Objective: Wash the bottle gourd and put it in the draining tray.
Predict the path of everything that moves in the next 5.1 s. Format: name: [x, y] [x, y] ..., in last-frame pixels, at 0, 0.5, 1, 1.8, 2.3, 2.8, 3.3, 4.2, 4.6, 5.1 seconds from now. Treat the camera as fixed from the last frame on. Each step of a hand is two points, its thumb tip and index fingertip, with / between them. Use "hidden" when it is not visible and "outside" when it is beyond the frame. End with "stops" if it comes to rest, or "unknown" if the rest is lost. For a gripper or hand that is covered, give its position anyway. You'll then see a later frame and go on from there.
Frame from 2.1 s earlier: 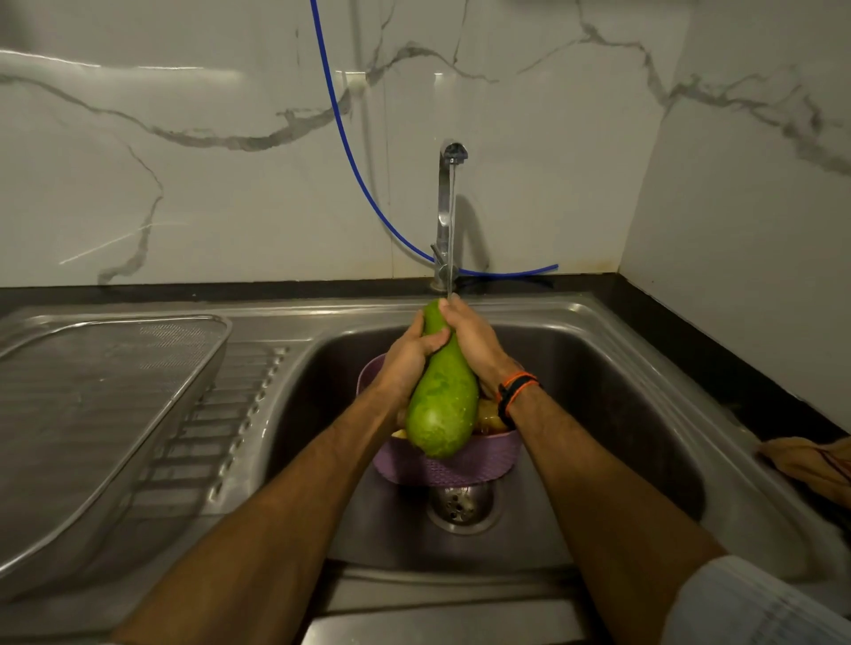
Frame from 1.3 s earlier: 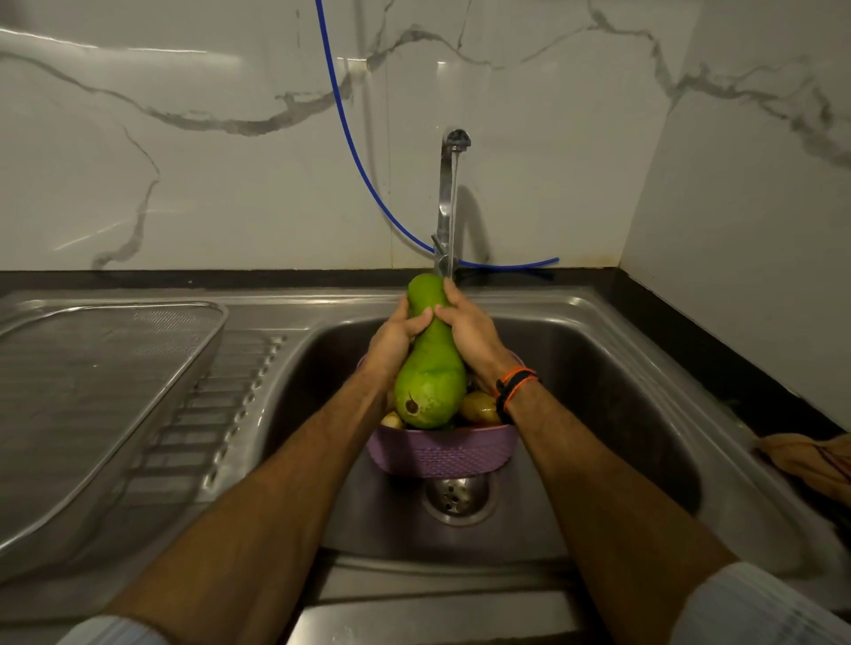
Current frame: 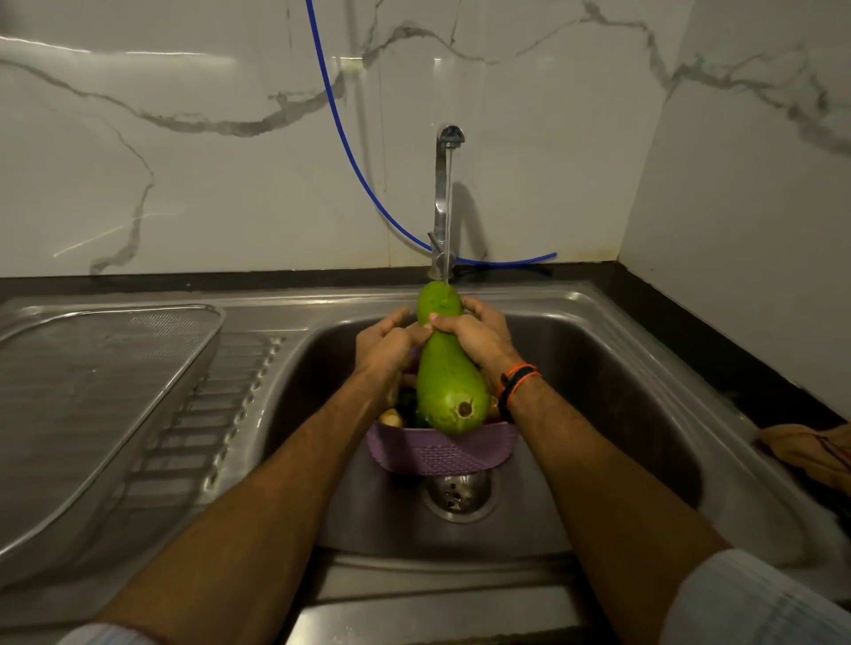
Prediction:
long light-green bottle gourd: [447, 360] [439, 362] [442, 363] [443, 361] [441, 358] [436, 354] [431, 366] [488, 310] [513, 311] [424, 329]
left hand: [431, 327]/[412, 312] [437, 311]/[421, 301] [435, 322]/[429, 297] [472, 350]/[424, 266] [462, 344]/[410, 266] [454, 342]/[401, 267] [461, 362]/[403, 283] [422, 338]/[414, 334] [438, 349]/[437, 322] [420, 344]/[407, 321]
right hand: [425, 316]/[441, 299] [400, 294]/[433, 286] [417, 294]/[442, 279] [411, 258]/[416, 262] [409, 256]/[420, 262] [407, 247]/[428, 252] [416, 313]/[432, 322] [506, 290]/[518, 316] [533, 291]/[538, 322] [442, 297]/[446, 307]

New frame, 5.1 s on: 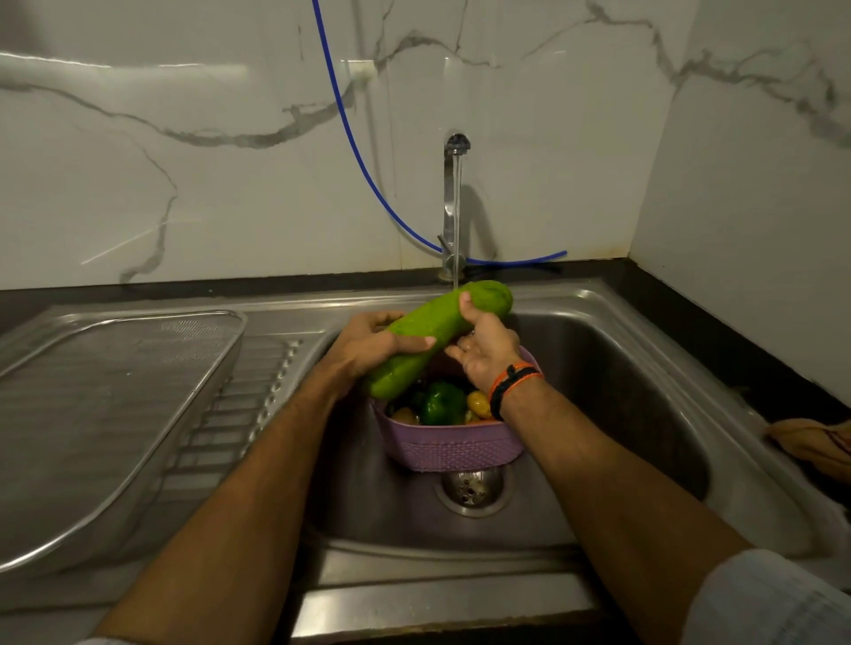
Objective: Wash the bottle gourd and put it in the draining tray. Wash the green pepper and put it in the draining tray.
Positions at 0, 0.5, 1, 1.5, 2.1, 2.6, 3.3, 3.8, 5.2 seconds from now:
long light-green bottle gourd: [435, 330] [412, 362] [349, 407] [352, 376] [251, 342] [150, 398] [162, 417] [75, 413] [75, 413]
dark green bell pepper: [441, 404] [441, 404] [441, 404] [441, 404] [441, 404] [441, 404] [441, 404] [441, 404] [437, 329]
left hand: [432, 344]/[418, 322] [442, 355]/[403, 291] [380, 388]/[349, 336] [379, 350]/[335, 293] [264, 313]/[220, 260] [151, 375]/[128, 358] [180, 394]/[131, 363] [369, 375]/[351, 342] [423, 321]/[433, 328]
right hand: [452, 298]/[457, 308] [430, 323]/[415, 322] [395, 430]/[398, 410] [386, 442]/[395, 431] [305, 370]/[298, 339] [201, 403]/[206, 352] [241, 395]/[219, 348] [425, 361]/[424, 323] [418, 355]/[437, 308]

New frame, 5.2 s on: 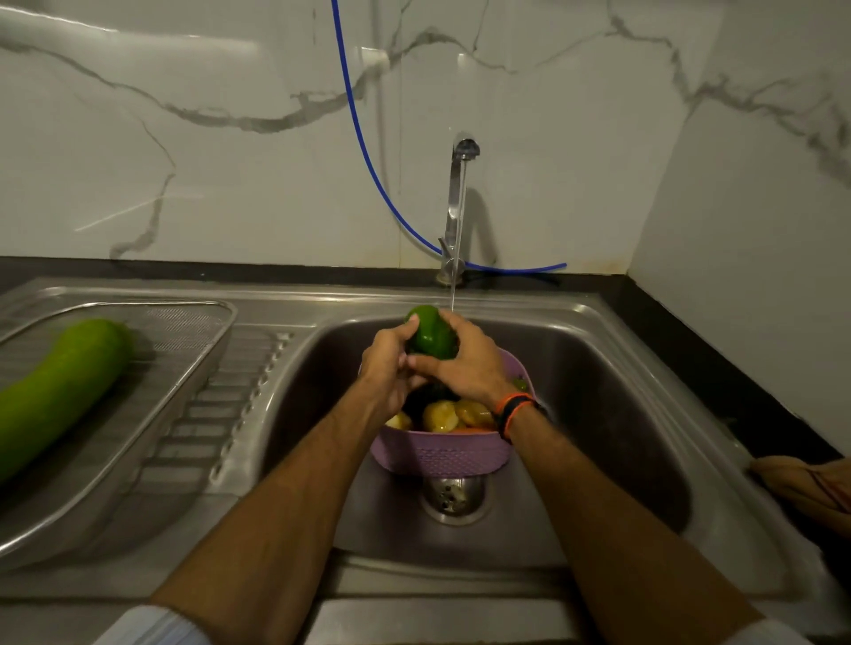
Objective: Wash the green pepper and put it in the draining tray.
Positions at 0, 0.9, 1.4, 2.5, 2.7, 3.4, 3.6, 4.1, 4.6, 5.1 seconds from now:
dark green bell pepper: [431, 334] [434, 326] [441, 324] [447, 325] [443, 321] [440, 320] stops
left hand: [418, 325]/[427, 332] [434, 314]/[437, 313] [436, 307]/[442, 311] [437, 314]/[435, 298] [435, 312]/[438, 302] [438, 316]/[426, 294] [434, 315]/[426, 295] [433, 310]/[441, 301] [449, 313]/[438, 307] [448, 317]/[424, 289]
right hand: [409, 359]/[433, 312] [423, 346]/[438, 303] [428, 342]/[440, 299] [431, 340]/[446, 297] [427, 333]/[439, 301] [423, 339]/[443, 292] [423, 335]/[439, 296] [426, 333]/[436, 297] [424, 343]/[448, 303] [424, 347]/[449, 286]

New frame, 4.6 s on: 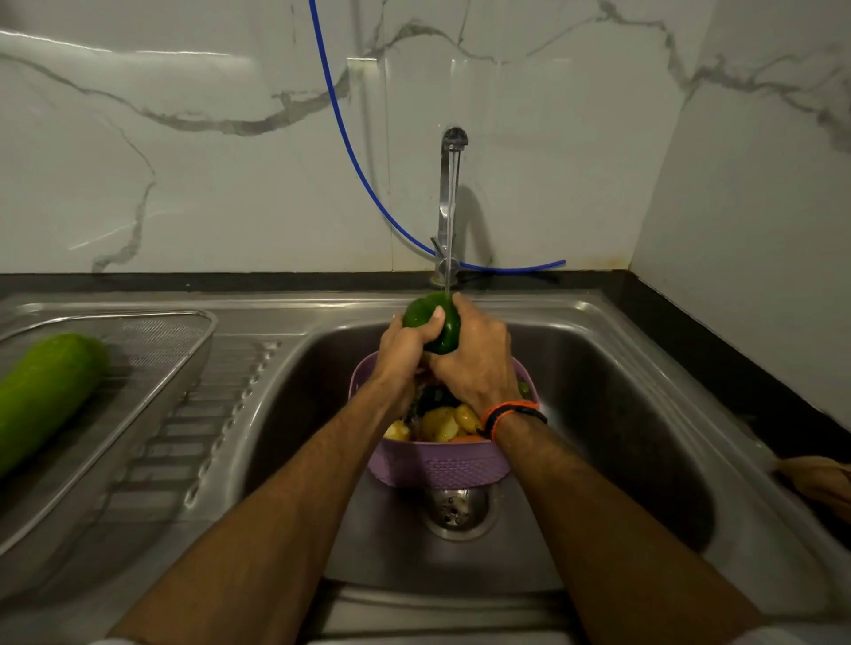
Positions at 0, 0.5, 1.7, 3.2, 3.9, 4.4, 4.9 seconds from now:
left hand: [443, 315]/[432, 309] [442, 319]/[417, 291] [429, 319]/[416, 300] [442, 320]/[438, 300] [427, 308]/[433, 308] stops
right hand: [418, 347]/[442, 304] [418, 351]/[443, 286] [419, 338]/[425, 307] [424, 330]/[429, 308] [421, 335]/[437, 301] [419, 338]/[433, 307] [421, 334]/[440, 326]

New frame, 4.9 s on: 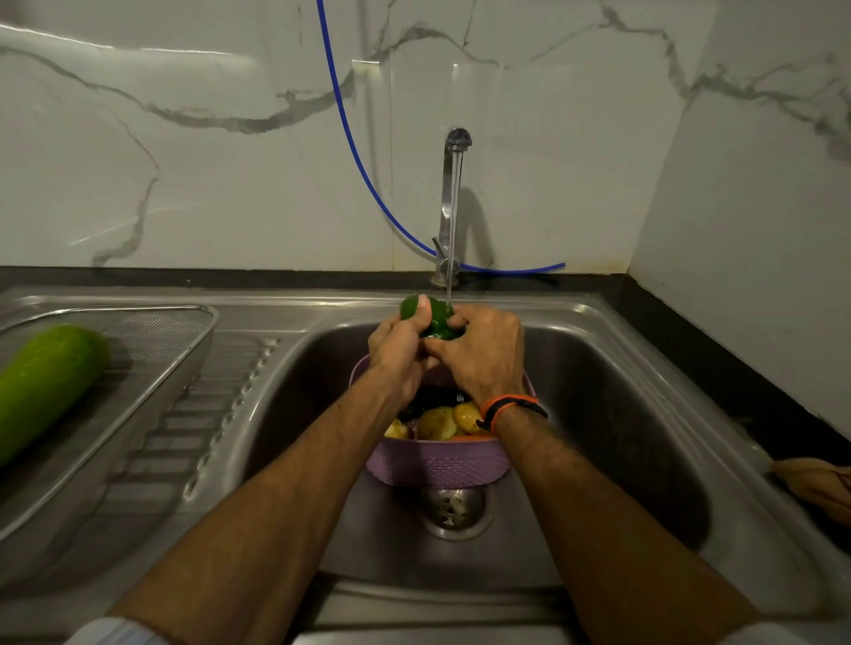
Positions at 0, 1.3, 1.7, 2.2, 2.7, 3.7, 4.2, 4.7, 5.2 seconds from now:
left hand: [428, 303]/[430, 313] [442, 322]/[440, 306] [442, 321]/[417, 299] [431, 315]/[423, 296] [429, 313]/[420, 295] [431, 318]/[424, 310] [428, 321]/[420, 314] [437, 323]/[422, 303] [411, 309]/[424, 313]
right hand: [422, 333]/[440, 325] [419, 355]/[430, 306] [421, 352]/[441, 299] [419, 332]/[430, 307] [404, 342]/[422, 303] [430, 332]/[439, 303] [429, 329]/[438, 299] [429, 332]/[449, 313] [419, 321]/[440, 293]

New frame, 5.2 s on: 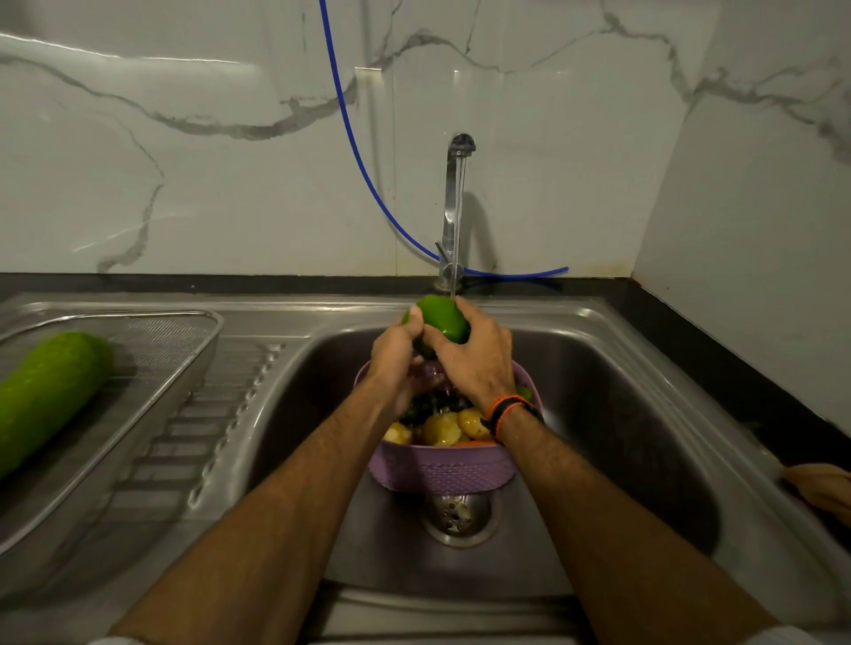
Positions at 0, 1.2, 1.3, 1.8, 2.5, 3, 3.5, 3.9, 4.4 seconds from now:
left hand: [416, 313]/[428, 318] [435, 319]/[425, 299] [440, 318]/[430, 298] [438, 319]/[428, 296] [427, 320]/[429, 297] [423, 313]/[422, 295] [444, 320]/[431, 296] [436, 315]/[422, 300] [436, 316]/[421, 299]
right hand: [423, 325]/[444, 298] [435, 300]/[441, 285] [442, 297]/[447, 285] [442, 302]/[447, 285] [446, 325]/[439, 296] [427, 361]/[436, 312] [433, 359]/[452, 300] [436, 348]/[449, 319] [435, 348]/[448, 322]

